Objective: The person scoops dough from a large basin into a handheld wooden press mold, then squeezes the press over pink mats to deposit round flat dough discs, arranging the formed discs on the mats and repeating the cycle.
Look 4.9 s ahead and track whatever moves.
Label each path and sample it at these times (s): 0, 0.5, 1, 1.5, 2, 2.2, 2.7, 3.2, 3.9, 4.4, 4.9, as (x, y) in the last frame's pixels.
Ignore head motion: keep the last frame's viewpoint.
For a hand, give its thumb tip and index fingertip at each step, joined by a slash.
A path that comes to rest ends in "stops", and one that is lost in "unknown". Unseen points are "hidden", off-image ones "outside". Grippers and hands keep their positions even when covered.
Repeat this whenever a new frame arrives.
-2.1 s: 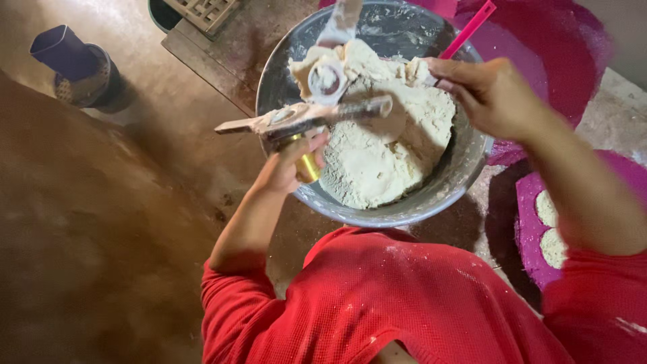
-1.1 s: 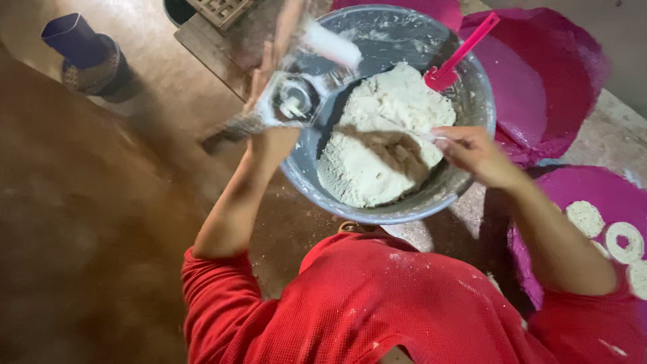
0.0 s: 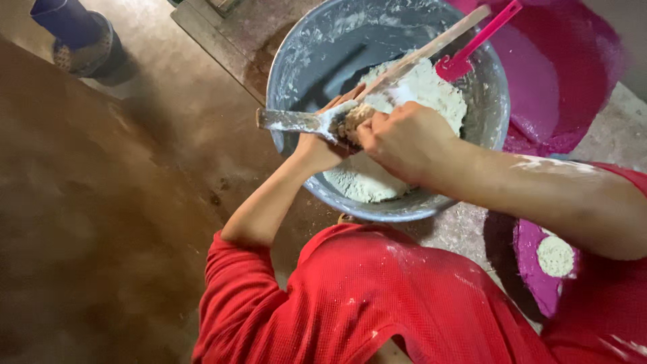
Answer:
wooden dough press with brass barrel: (344, 121) (308, 75) (307, 68) (290, 80) (257, 39) (246, 2) (372, 55) outside outside outside outside
dough-covered knife: (356, 121) (351, 126) (386, 91) (366, 80) (353, 16) outside hidden hidden (354, 200) stops
left hand: (363, 143)/(364, 96) (321, 79)/(303, 41) (315, 51)/(294, 38) (321, 101)/(309, 40) (288, 48)/(274, 27) outside (370, 124)/(387, 92) outside/(587, 360) outside outside outside
right hand: (389, 142)/(384, 132) (386, 145)/(376, 122) (412, 118)/(406, 105) (477, 109)/(464, 90) (420, 57)/(420, 47) (344, 19)/outside (571, 48)/outside outside outside outside outside

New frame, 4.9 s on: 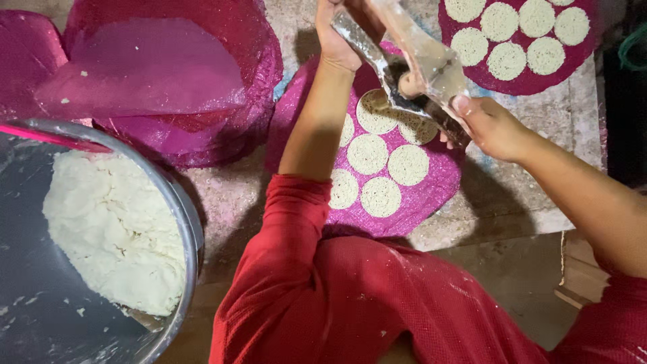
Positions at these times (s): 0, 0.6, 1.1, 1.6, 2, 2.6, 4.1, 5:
wooden dough press with brass barrel: (412, 81) (458, 70) (529, 130) (552, 152) (520, 137) (506, 145) (306, 143) (314, 141)
white plastic ring: (378, 111) (374, 105) (361, 79) (295, 178) stops
round pink mat with many dough discs: (366, 147) (366, 147) (366, 147) (364, 131) (358, 135) (370, 133) (375, 131) (375, 131)
left hand: outside (356, 101)/(345, 60) (364, 99)/(334, 29) (287, 90)/(286, 84) (288, 149)/(284, 142) (311, 186)/(272, 163) (200, 116)/(215, 112) (225, 104)/(237, 105)
right hand: (459, 99)/(446, 132) (486, 116)/(450, 110) (532, 190)/(504, 159) (552, 215)/(514, 173) (522, 208)/(496, 162) (507, 211)/(481, 167) (349, 142)/(373, 167) (351, 139)/(373, 162)

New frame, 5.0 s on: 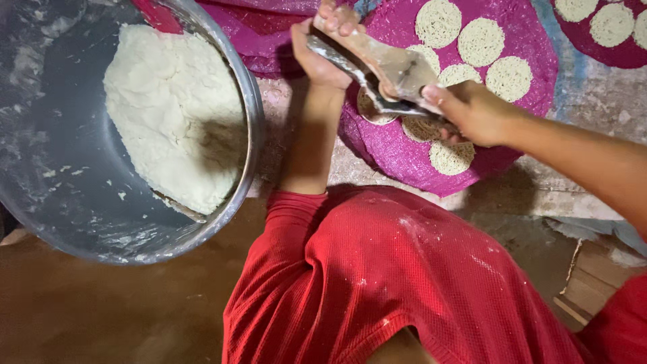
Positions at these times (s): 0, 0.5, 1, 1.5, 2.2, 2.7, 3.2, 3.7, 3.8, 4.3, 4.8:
wooden dough press with brass barrel: (389, 81) (394, 61) (521, 57) (596, 107) (572, 155) (572, 155) (572, 155) (572, 155) (572, 155) (572, 155) (556, 144)
white plastic ring: (378, 104) (378, 104) (378, 100) (369, 40) hidden hidden hidden (317, 93) (317, 93) (317, 93) (307, 95)
round pink mat with many dough discs: (450, 91) (450, 91) (450, 91) (450, 91) (450, 91) (447, 87) (522, 85) outside outside outside (568, 38)
left hand: (312, 16)/(325, 19) outside/(329, 4) (378, 129)/(371, 55) (367, 72)/outside (332, 81)/(324, 55) (351, 67)/(346, 47) (428, 18)/outside outside outside outside (313, 117)/(299, 94)
right hand: (431, 86)/(440, 120) (434, 75)/(445, 103) (532, 106)/(508, 111) (605, 169)/(569, 128) (534, 178)/(579, 185) (528, 103)/(542, 96) (627, 55)/(632, 50) outside outside outside (518, 190)/(565, 168)

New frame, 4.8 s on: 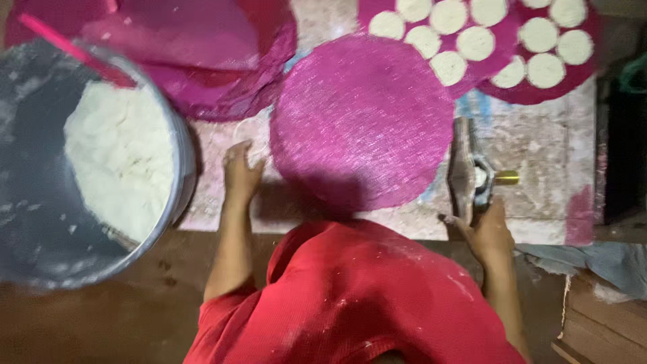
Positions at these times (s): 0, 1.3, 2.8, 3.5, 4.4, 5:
wooden dough press with brass barrel: (475, 177) (334, 151) (348, 120) (139, 311) outside outside
dough-covered knife: (119, 238) (119, 238) (119, 238) (119, 238) (119, 238) (58, 147)
white plastic ring: (253, 139) (312, 137) stops
left hand: (265, 159)/(251, 139) (244, 75)/(290, 73) (282, 75)/(309, 95) (175, 259)/(199, 242) (48, 204)/(12, 191) (31, 237)/(28, 215)
right hand: (455, 221)/(495, 200) (399, 152)/(388, 179) (408, 117)/(428, 143) (168, 282)/(198, 258) (97, 185)/(92, 174) (105, 119)/(121, 119)

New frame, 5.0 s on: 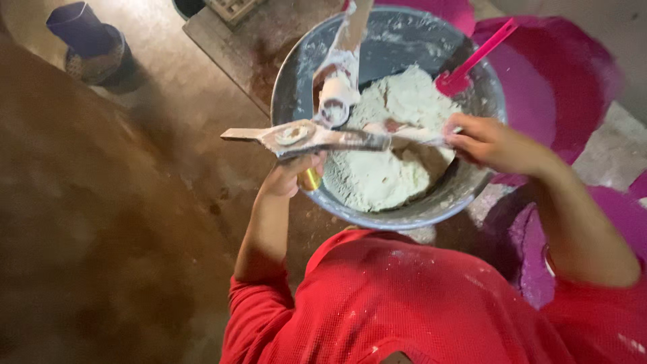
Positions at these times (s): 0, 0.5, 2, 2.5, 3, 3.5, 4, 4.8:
wooden dough press with brass barrel: (308, 133) (345, 120) (318, 118) (323, 133) (334, 135) (372, 157) (371, 149) (337, 123)
dough-covered knife: (417, 135) (447, 96) (392, 154) (346, 167) (418, 177) (393, 166) (390, 163) (410, 140)
left hand: (313, 160)/(317, 142) (356, 148)/(370, 136) (324, 116)/(309, 86) (329, 125)/(310, 105) (340, 122)/(325, 87) (397, 170)/(391, 141) (391, 166)/(392, 126) (357, 129)/(344, 90)
right hand: (450, 140)/(450, 145) (477, 114)/(470, 91) (444, 166)/(432, 157) (369, 169)/(377, 172) (456, 183)/(441, 175) (420, 173)/(411, 163) (425, 165)/(418, 157) (449, 156)/(442, 140)

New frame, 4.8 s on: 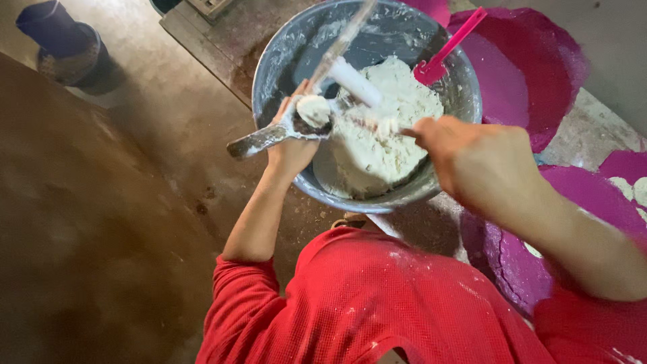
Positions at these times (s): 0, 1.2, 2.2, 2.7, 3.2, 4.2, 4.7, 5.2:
wooden dough press with brass barrel: (311, 114) (405, 147) (587, 296) (540, 279) (552, 276) (599, 353) outside outside
dough-covered knife: (382, 126) hidden (379, 194) stops
white plastic ring: (536, 246) (536, 246) (536, 246) (536, 246) (536, 246) (503, 258) (532, 222) (505, 235)
round pink mat: (566, 238) (566, 238) (566, 238) (566, 238) (566, 238) (566, 238) (566, 238) (570, 282)
left hand: (333, 120)/(317, 79) (389, 184)/(403, 177) (564, 313)/(617, 280) (531, 185)/(545, 199) (538, 171)/(560, 191) (471, 280)/(496, 215) (504, 213)/(501, 160) (457, 243)/(477, 239)
right hand: (422, 142)/(415, 126) (510, 138)/(502, 80) outside/(561, 347) (572, 322)/(549, 358) (591, 323)/(544, 335) outside/(558, 354) outside/(571, 360) outside

